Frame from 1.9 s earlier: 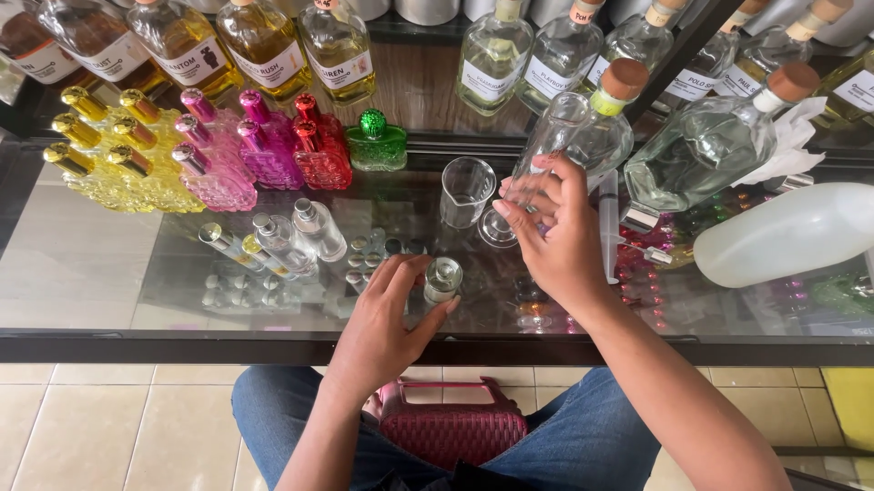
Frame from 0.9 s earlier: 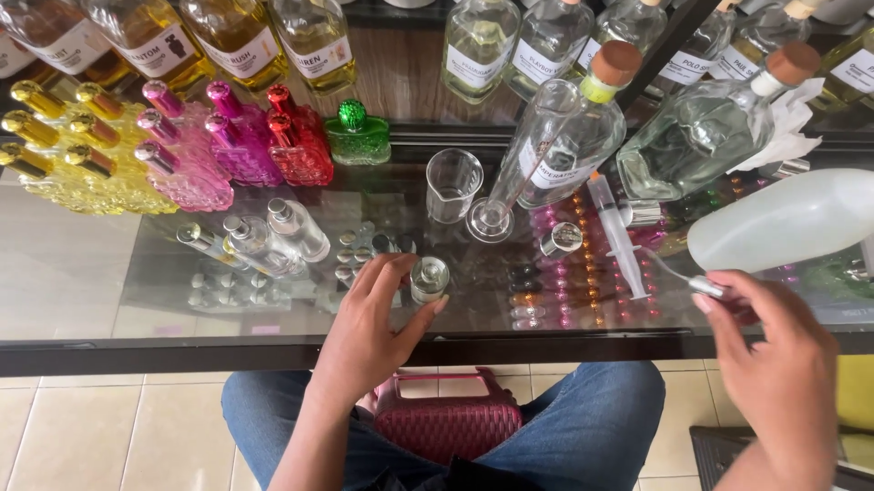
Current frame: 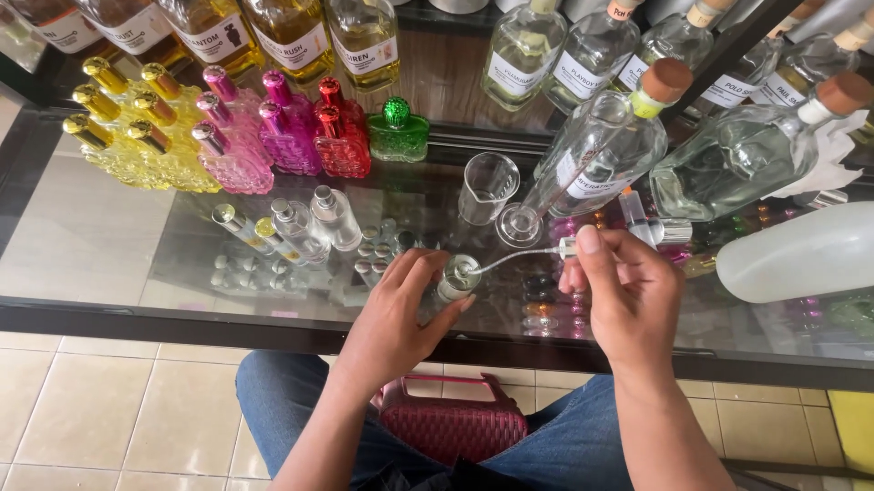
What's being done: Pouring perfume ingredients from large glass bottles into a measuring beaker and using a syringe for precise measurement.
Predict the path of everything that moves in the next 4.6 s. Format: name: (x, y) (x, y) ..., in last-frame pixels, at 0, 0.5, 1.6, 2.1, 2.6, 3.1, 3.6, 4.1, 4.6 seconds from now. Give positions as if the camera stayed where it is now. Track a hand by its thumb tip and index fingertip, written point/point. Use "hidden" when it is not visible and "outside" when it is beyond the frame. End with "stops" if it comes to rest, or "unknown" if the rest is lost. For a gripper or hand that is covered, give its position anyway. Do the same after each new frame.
clear glass perfume spray bottle: (457, 278) (458, 278) (453, 290) (455, 287) (440, 347) (458, 327) (463, 322) (478, 320) (471, 301)
spray pump with dip tube: (569, 248) (485, 264) hidden (460, 278) hidden hidden hidden (500, 315) (495, 283)
left hand: (464, 305)/(449, 271) (468, 303)/(452, 263) (466, 305)/(448, 280) (470, 304)/(451, 277) (469, 362)/(449, 351) (481, 351)/(475, 331) (482, 340)/(470, 329) (487, 339)/(481, 319) (494, 323)/(479, 313)
right hand: (584, 236)/(567, 260) (486, 282)/(478, 256) (520, 271)/(458, 286) (481, 269)/(468, 276) (479, 363)/(459, 347) (492, 338)/(488, 317) (490, 327)/(485, 307) (508, 317)/(502, 306) (566, 278)/(588, 230)

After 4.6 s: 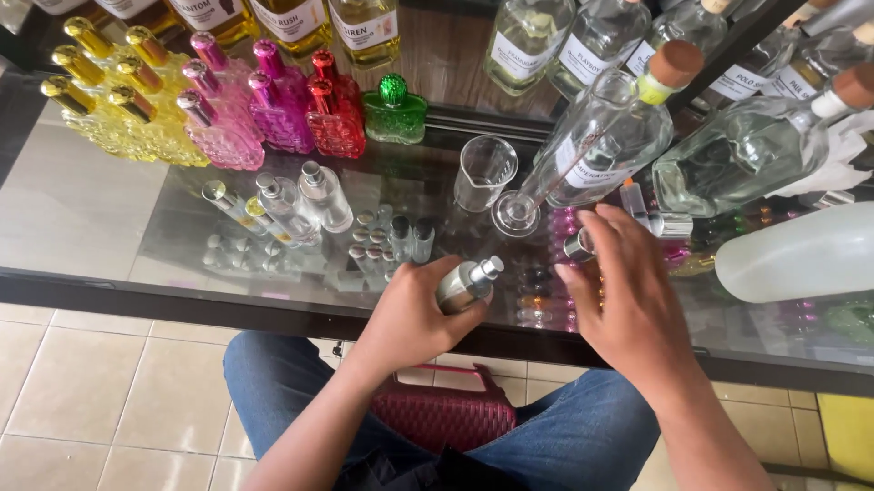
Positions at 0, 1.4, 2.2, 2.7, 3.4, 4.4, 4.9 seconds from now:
clear glass perfume spray bottle: (460, 288) (453, 268) (439, 258) (437, 267) (450, 286) (577, 391) (503, 451)
spray pump with dip tube: (485, 270) (457, 247) (419, 200) (441, 213) hidden hidden hidden
silver perfume cap: (834, 199) hidden hidden hidden (489, 260) (630, 318) (614, 310)
white plastic squeeze bottle: (802, 252) (833, 242) (782, 231) stops
left hand: (483, 310)/(468, 300) (483, 284)/(473, 263) (424, 245)/(454, 243) (439, 250)/(459, 262) (477, 305)/(470, 303) (381, 255)/(449, 278) (352, 265)/(456, 299)
right hand: (559, 267)/(584, 218) (747, 258)/outside unknown

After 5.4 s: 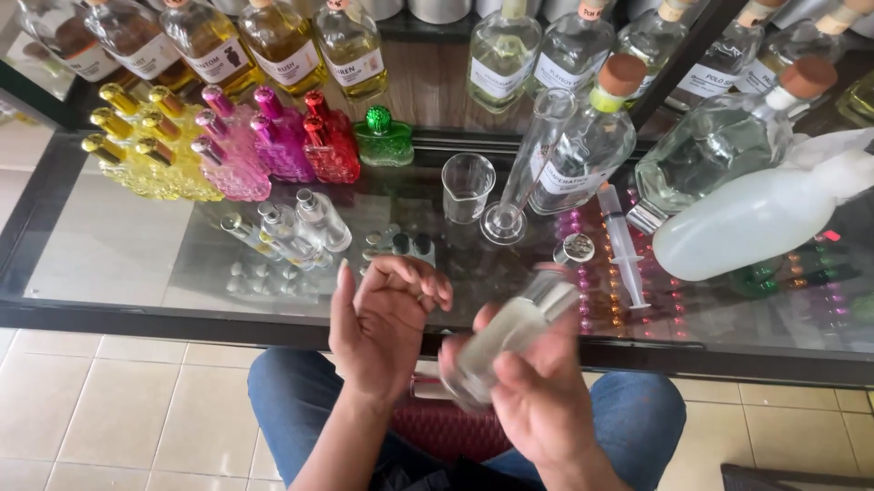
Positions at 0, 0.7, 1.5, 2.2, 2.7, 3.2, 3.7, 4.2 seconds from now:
clear glass perfume spray bottle: (503, 346) (422, 430) (9, 277) (32, 246) (53, 232) stops
silver perfume cap: (552, 295) (387, 387) (163, 299) outside outside stops
small empty clear glass bottle: (289, 232) (289, 232) (289, 232) (289, 232) (289, 232) (286, 227) (356, 244) (432, 268)
small empty clear glass bottle: (324, 221) (324, 221) (324, 221) (324, 221) (324, 221) (323, 218) (391, 235) (467, 257)
left hand: (344, 270)/(411, 291) (396, 418)/(434, 401) (6, 278)/outside outside/(32, 226) unknown
right hand: (508, 359)/(520, 294) (418, 458)/(436, 328) (543, 323)/(518, 359) (572, 313)/(538, 354) (593, 312)/(547, 358) (591, 308)/(544, 346) (553, 311)/(540, 342) (545, 304)/(518, 320)

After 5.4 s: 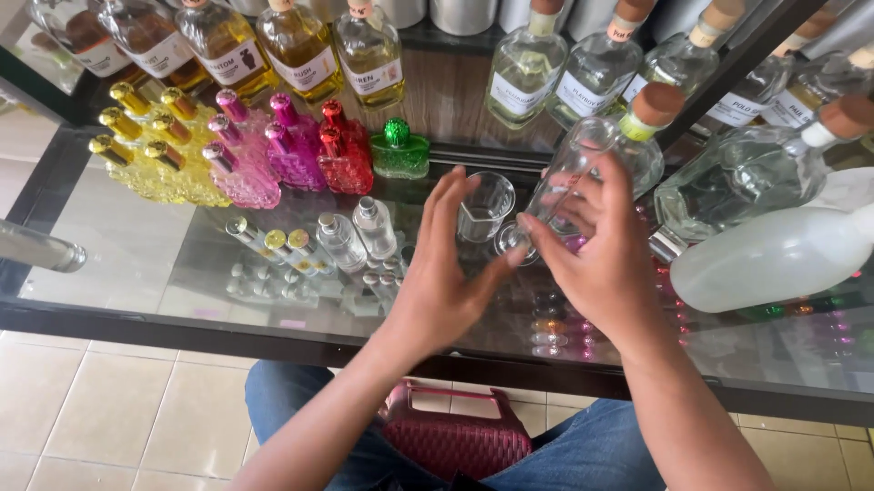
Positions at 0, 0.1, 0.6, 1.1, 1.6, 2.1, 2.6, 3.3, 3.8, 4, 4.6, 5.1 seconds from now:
white plastic squeeze bottle: (772, 258) (772, 258) (772, 258) (772, 258) (772, 258) (772, 258) (772, 258) (750, 280) (748, 282) (751, 283) (732, 295) (767, 278)
glass graduated cylinder: (552, 191) (553, 190) (562, 213) (572, 414) (583, 223) (514, 248) (472, 225) (525, 271) (535, 282) (538, 283) (536, 282) (509, 254)
small glass beaker: (485, 206) (487, 203) (474, 225) (486, 186) stops
left hand: (514, 258)/(478, 185) (520, 232)/(484, 161) (490, 254)/(477, 193) (481, 208)/(475, 139) (486, 314)/(513, 276) (481, 305)/(485, 283) (476, 303)/(480, 300) (485, 324)/(470, 315) (486, 326)/(472, 310) (485, 325)/(472, 311) (483, 322)/(468, 305) (479, 317)/(466, 300)
right hand: (523, 227)/(576, 152) (522, 223)/(569, 159) (538, 230)/(570, 188) (556, 419)/(573, 400) (529, 277)/(574, 221) (503, 298)/(535, 234) (771, 272)/outside (683, 292)/(800, 237) (692, 290)/(794, 237) (704, 291)/(801, 239) (679, 299)/(781, 256) (702, 269)/(858, 252)

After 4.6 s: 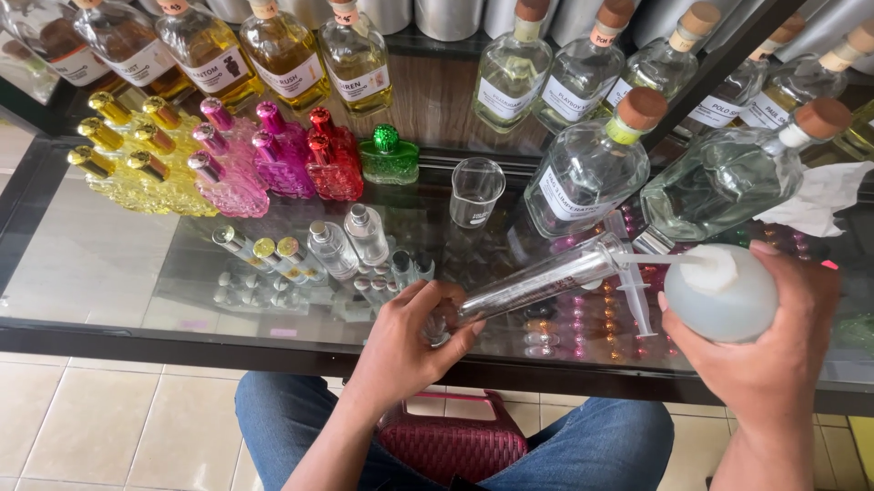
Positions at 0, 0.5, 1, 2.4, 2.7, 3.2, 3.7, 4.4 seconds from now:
white plastic squeeze bottle: (721, 292) (754, 275) stops
glass graduated cylinder: (530, 284) (501, 258) (507, 259) (728, 239) (666, 214) (586, 222) (607, 226) (601, 227)
small glass beaker: (475, 192) (475, 192) (475, 192) (485, 196) (494, 199) (482, 208) (495, 214) (501, 220)
left hand: (480, 326)/(463, 309) (476, 321)/(461, 304) (480, 340)/(471, 310) (517, 220)/(477, 170) (525, 227)/(498, 174) (514, 224)/(493, 190) (522, 237)/(503, 190) (528, 245)/(511, 193)
right hand: (670, 297)/(766, 253) (691, 267)/(839, 247) (524, 349)/(564, 277) (666, 264)/(745, 211) (643, 249)/(683, 191) (625, 243)/(597, 202) (653, 260)/(598, 196) (691, 262)/(608, 200)

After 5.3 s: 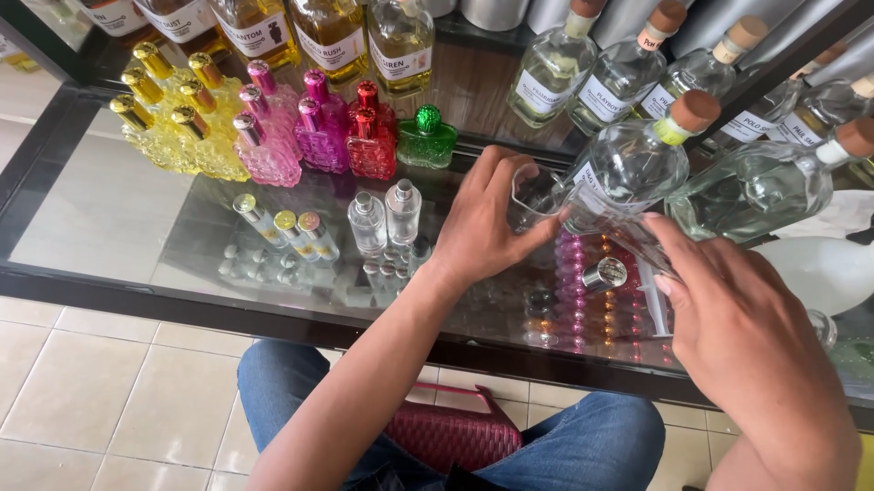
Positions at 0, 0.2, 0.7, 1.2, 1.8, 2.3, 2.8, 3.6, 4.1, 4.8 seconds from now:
glass graduated cylinder: (662, 255) (695, 272) (579, 406) (631, 241) (588, 233) (610, 229) (610, 229) (542, 219) (556, 218) (556, 218)
small glass beaker: (537, 196) (530, 188) (523, 183) stops
large labelled glass bottle with wooden cap and yellow neck band: (627, 170) (627, 170) (627, 170) (627, 170) (627, 170) (627, 170) (627, 170) (628, 173) (737, 212) (624, 431)
left hand: (564, 216)/(534, 172) (565, 207)/(523, 147) (547, 198)/(516, 133) (513, 225)/(541, 195) (521, 336)/(535, 302) (447, 426)/(524, 356) (347, 416)/(451, 328) (528, 267)/(516, 242) (628, 455)/(577, 399) outside/(591, 365)
right hand: (672, 288)/(657, 217) (657, 316)/(700, 255) (553, 428)/(583, 403) (573, 263)/(636, 231) (550, 264)/(612, 216) (537, 460)/(528, 408) (479, 490)/(450, 458) (682, 109)/(704, 88) outside (807, 449)/(713, 380)

